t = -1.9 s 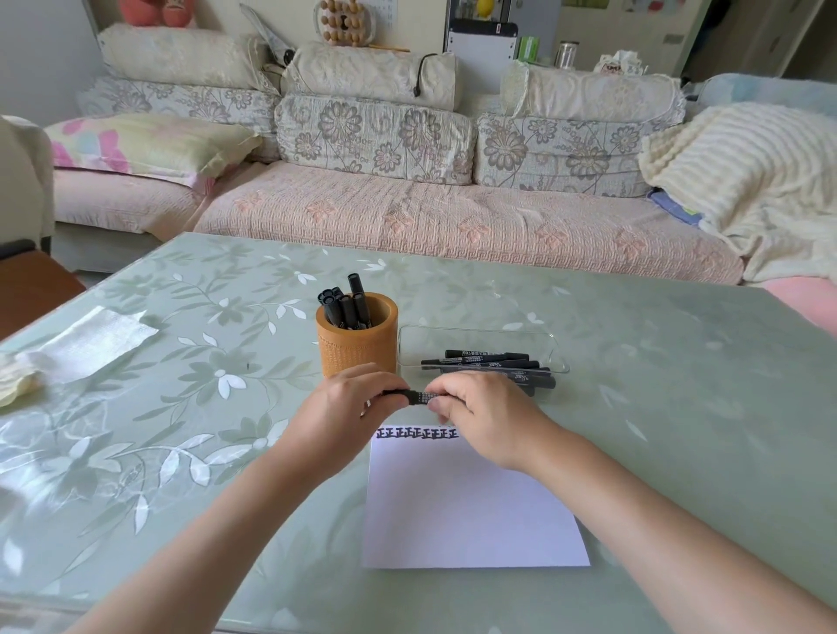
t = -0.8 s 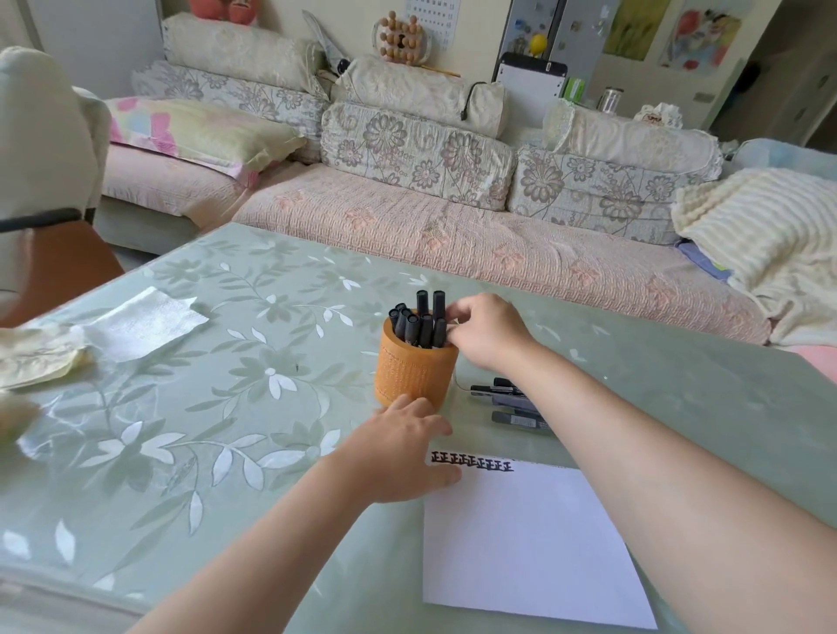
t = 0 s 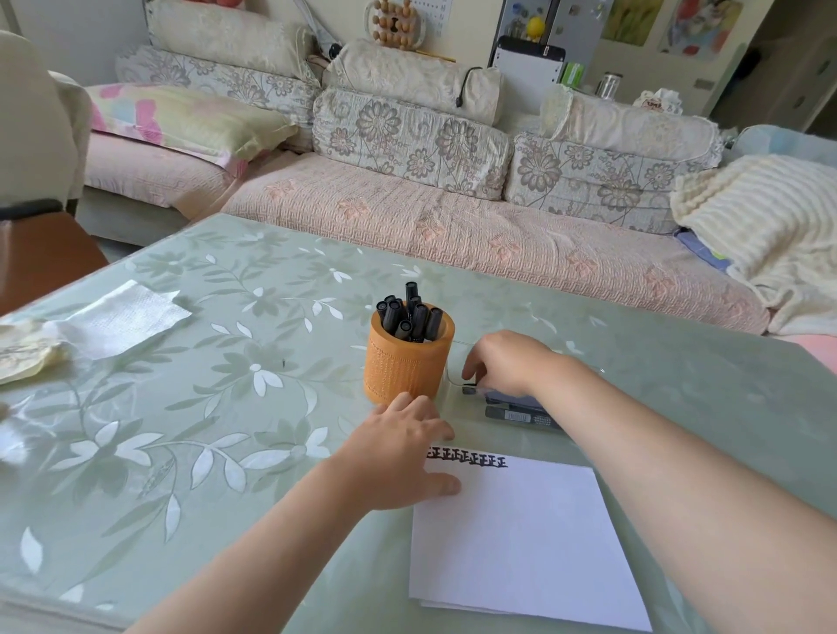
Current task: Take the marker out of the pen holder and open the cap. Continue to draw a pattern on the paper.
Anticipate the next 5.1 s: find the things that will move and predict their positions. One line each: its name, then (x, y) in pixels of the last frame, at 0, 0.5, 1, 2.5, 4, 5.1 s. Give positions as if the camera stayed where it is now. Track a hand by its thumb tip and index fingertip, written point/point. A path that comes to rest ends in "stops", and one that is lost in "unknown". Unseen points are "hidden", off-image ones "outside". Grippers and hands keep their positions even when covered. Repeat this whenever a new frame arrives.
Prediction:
black marker: hidden (501, 366) (522, 407) (509, 442) (576, 447) (558, 466)
black marker cap: hidden hidden (473, 407) (486, 438) (432, 424) (432, 424)
left hand: (465, 479)/(458, 428) (460, 444)/(458, 404) (467, 419)/(474, 375) (494, 435)/(481, 442) (516, 539)/(515, 512) (510, 531)/(512, 504)
right hand: (486, 387)/(466, 378) (505, 372)/(490, 363) (547, 413)/(540, 396) (522, 444)/(524, 459) (540, 446)/(547, 443) (525, 465)/(546, 468)

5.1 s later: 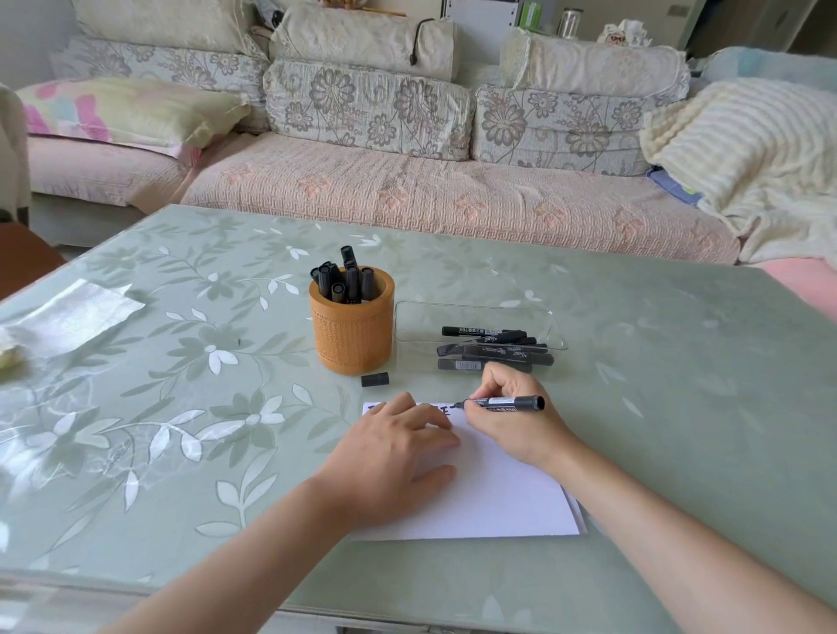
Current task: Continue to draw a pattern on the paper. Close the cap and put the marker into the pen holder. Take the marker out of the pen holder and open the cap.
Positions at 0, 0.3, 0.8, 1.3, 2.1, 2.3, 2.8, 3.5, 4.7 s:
black marker: (500, 404) (504, 403) (502, 407) (506, 391) (456, 376) (463, 377) (458, 385) (427, 387) (369, 268)
black marker cap: (375, 379) (375, 379) (375, 379) (375, 379) (353, 381) (376, 367) (406, 386) (408, 385) hidden
left hand: (452, 467)/(457, 443) (453, 466)/(456, 443) (453, 467)/(458, 443) (443, 439)/(449, 422) (352, 382)/(358, 374) (374, 368)/(380, 362) (408, 388)/(409, 384) (407, 381)/(407, 394) (416, 420)/(410, 379)
right hand: (470, 407)/(487, 407) (471, 409)/(488, 411) (468, 412)/(484, 413) (470, 395)/(473, 389) (463, 391)/(458, 369) (464, 384)/(452, 368) (462, 389)/(447, 378) (432, 383)/(436, 394) (373, 274)/(371, 268)

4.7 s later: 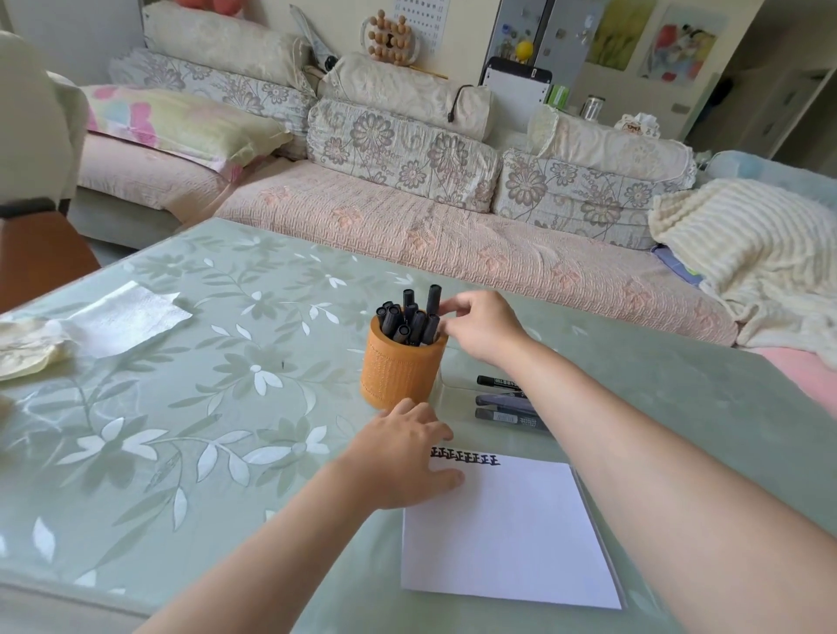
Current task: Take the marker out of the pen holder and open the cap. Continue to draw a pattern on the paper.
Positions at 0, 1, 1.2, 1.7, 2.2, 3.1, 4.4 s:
black marker: (502, 383) (486, 388) (478, 378) (485, 372) (495, 418) (495, 430) (529, 426)
black marker cap: hidden hidden hidden (477, 369) (476, 419) (511, 433) (444, 430)
left hand: (465, 468)/(455, 425) (471, 473)/(464, 433) (470, 473)/(465, 432) (455, 424)/(462, 388) (476, 422)/(481, 407) (510, 439)/(494, 448) (450, 423)/(444, 421)
right hand: (433, 319)/(432, 313) (494, 386)/(481, 381) (481, 377)/(477, 371) (517, 388)/(511, 375) (538, 437)/(540, 425) (533, 446)/(531, 435) (556, 438)/(530, 434)

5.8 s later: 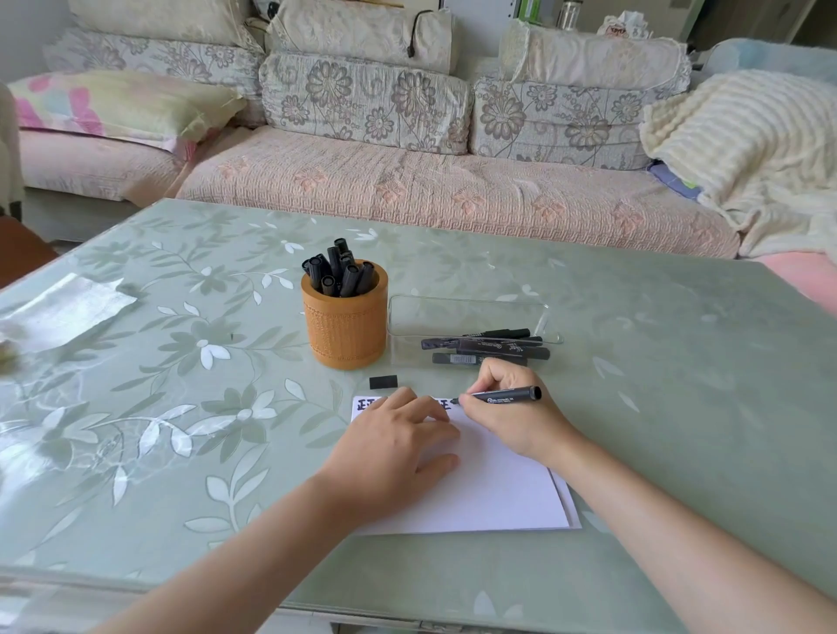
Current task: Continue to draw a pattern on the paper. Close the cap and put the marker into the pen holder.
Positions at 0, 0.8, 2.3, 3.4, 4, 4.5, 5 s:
black marker: (500, 396) (506, 398) (485, 391) (452, 376) (408, 360) (415, 227) (366, 250)
black marker cap: (383, 382) (383, 382) (390, 380) (405, 373) (381, 358) hidden hidden
left hand: (456, 455)/(455, 438) (454, 452)/(456, 437) (383, 367)/(391, 366) (410, 371)/(416, 372) (393, 357)/(395, 359) (348, 276)/(299, 227) (351, 265)/(328, 221)
right hand: (464, 398)/(483, 403) (470, 403)/(487, 402) (479, 375)/(457, 388) (452, 391)/(444, 367) (421, 359)/(405, 352) (417, 237)/(418, 228) (371, 263)/(368, 264)

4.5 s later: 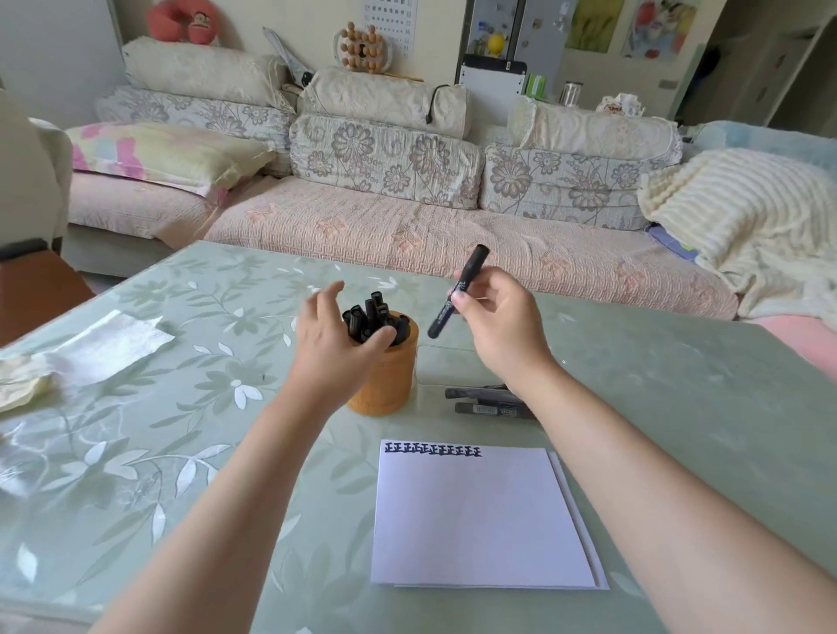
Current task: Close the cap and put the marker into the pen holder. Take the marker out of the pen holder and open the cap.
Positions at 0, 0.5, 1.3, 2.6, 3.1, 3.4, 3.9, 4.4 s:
black marker: (459, 290) (406, 305) (404, 327) hidden hidden hidden hidden hidden
black marker: hidden hidden hidden (477, 378) (482, 387) (496, 392) (505, 428) (501, 458)
black marker cap: hidden hidden hidden (450, 379) (443, 391) (457, 399) (484, 414) (484, 455)
left hand: (388, 328)/(345, 282) (390, 318)/(371, 276) (392, 319)/(386, 284) (481, 481)/(475, 439) (450, 403)/(452, 376) (462, 415)/(471, 412) (476, 442)/(484, 412) (486, 462)/(497, 454)
right hand: (454, 296)/(455, 289) (406, 315)/(402, 316) (455, 334)/(436, 324) (491, 370)/(503, 381) (498, 389)/(488, 380) (488, 400)/(487, 377) (497, 439)/(491, 443) (505, 459)/(507, 479)

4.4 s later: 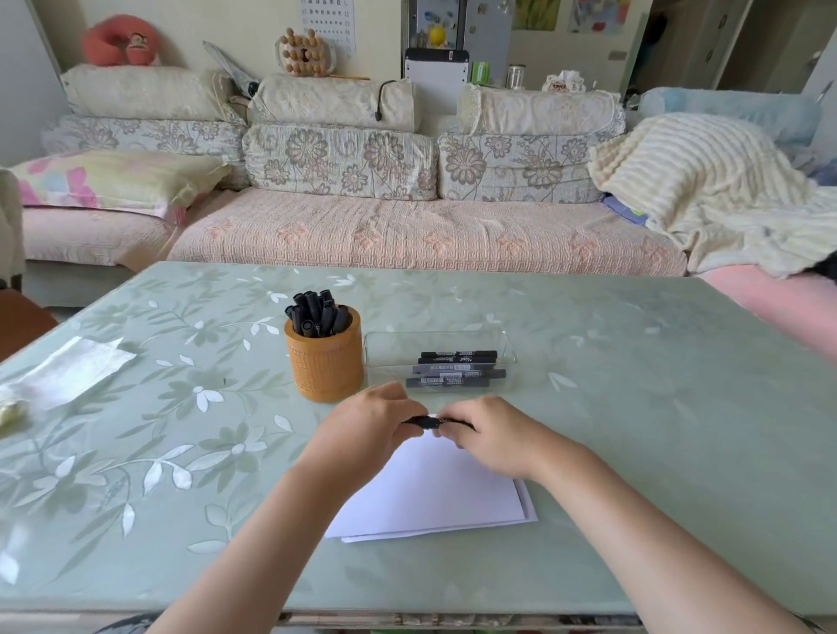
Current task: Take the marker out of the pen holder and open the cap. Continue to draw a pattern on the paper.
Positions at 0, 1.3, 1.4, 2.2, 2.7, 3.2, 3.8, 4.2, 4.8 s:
black marker: (435, 422) (451, 391) (448, 390) (473, 403) (476, 408) (475, 412) (477, 412) (474, 415) (468, 382)
black marker cap: (417, 421) (356, 401) (355, 405) (355, 410) (355, 410) (355, 410) (355, 410) (355, 410) (362, 398)
left hand: (420, 427)/(430, 418) (352, 396)/(360, 389) (351, 397)/(361, 392) (437, 461)/(435, 452) (437, 464)/(432, 449) (436, 462)/(432, 448) (435, 462)/(432, 447) (435, 464)/(432, 449) (363, 396)/(370, 395)
right hand: (440, 422)/(443, 440) (461, 393)/(437, 371) (459, 397)/(439, 383) (446, 408)/(449, 399) (446, 415)/(460, 415) (447, 417)/(462, 416) (448, 418)/(461, 418) (449, 421)/(462, 418) (453, 387)/(430, 372)

